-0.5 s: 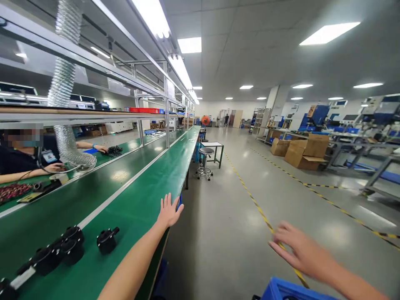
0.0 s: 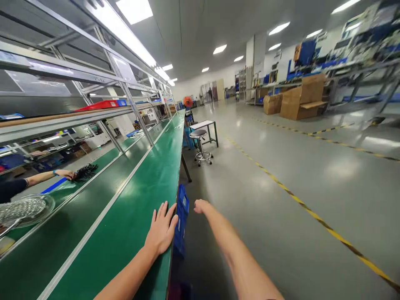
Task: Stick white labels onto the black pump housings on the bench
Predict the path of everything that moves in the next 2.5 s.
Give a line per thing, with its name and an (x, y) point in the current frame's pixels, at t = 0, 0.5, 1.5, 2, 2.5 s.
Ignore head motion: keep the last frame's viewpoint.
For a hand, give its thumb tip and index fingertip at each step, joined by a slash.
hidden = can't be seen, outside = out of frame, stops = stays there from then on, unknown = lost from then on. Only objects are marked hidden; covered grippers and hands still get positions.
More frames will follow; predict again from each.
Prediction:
empty blue plastic bin: (183, 198) (183, 198) (180, 197) (180, 198) (197, 202)
right hand: (196, 213)/(198, 209) (182, 209)/(184, 205) (180, 202)/(182, 199) (178, 201)/(180, 198) (209, 204)/(211, 204)

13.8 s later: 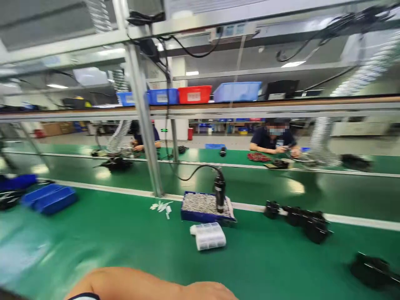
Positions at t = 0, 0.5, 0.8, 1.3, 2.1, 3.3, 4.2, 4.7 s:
roll of white labels: (209, 236) (209, 236) (209, 238) (229, 240) (232, 250) (244, 253) (247, 258) (249, 258)

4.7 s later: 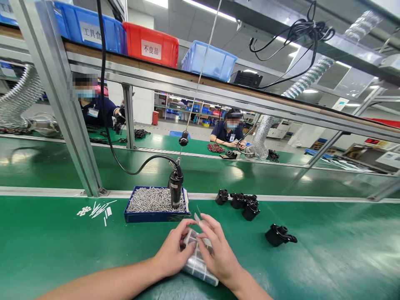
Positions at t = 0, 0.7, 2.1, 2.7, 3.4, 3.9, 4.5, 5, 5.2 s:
roll of white labels: (199, 259) (210, 256) (203, 207) stops
black pump housing: (223, 197) (222, 197) (195, 243) (195, 239) (196, 239) (197, 238) (198, 243) (211, 292) (215, 290)
black pump housing: (251, 211) (251, 211) (251, 211) (251, 211) (251, 211) (251, 211) (251, 211) (250, 209) (230, 219)
left hand: (199, 242)/(198, 226) (204, 275)/(217, 259) (215, 255)/(204, 225) (201, 250)/(194, 227) (204, 248)/(196, 227) (204, 247)/(197, 226) (202, 257)/(201, 234) outside (203, 260)/(206, 240)
right hand: (202, 239)/(198, 224) (214, 195)/(216, 185) (203, 233)/(222, 204) (209, 234)/(223, 209) (205, 236)/(217, 213) (204, 239)/(215, 216) (198, 239)/(208, 210) (243, 205)/(259, 191) (225, 215)/(241, 195)

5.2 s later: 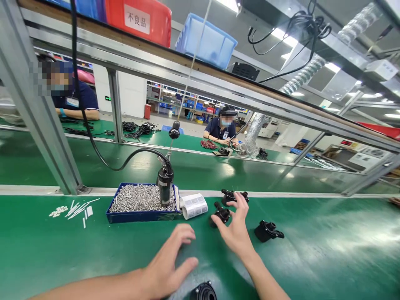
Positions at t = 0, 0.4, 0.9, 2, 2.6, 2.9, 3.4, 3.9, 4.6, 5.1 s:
black pump housing: (221, 216) (195, 246) (188, 237) (188, 239) (188, 239) (188, 237) (190, 237) (184, 247) (195, 271) (205, 293)
black pump housing: (228, 197) (228, 197) (228, 197) (228, 197) (228, 197) (228, 197) (228, 197) (228, 197) (218, 215) (185, 234)
small white label: hidden (210, 198) (194, 243) (189, 246) (187, 246) (187, 245) (191, 246) hidden hidden hidden
small white label: hidden (217, 202) (200, 213) (197, 216) (198, 216) (198, 218) (218, 200) (234, 185) (224, 189) (200, 216)
left hand: (192, 261)/(196, 240) (194, 264)/(195, 229) (190, 248)/(187, 224) (191, 247)/(187, 225) (192, 247)/(187, 226) (194, 246)/(188, 226) (190, 252)/(190, 228) (195, 256)/(194, 238) (191, 249)/(191, 224) (185, 244)/(189, 218)
right hand: (217, 212)/(233, 192) (204, 236)/(217, 207) (199, 230)/(202, 214) (192, 232)/(199, 217) (190, 237)/(198, 219) (190, 236)/(198, 223) (186, 242)/(195, 209) (223, 209)/(234, 190) (218, 213)/(223, 193) (202, 222)/(201, 221)

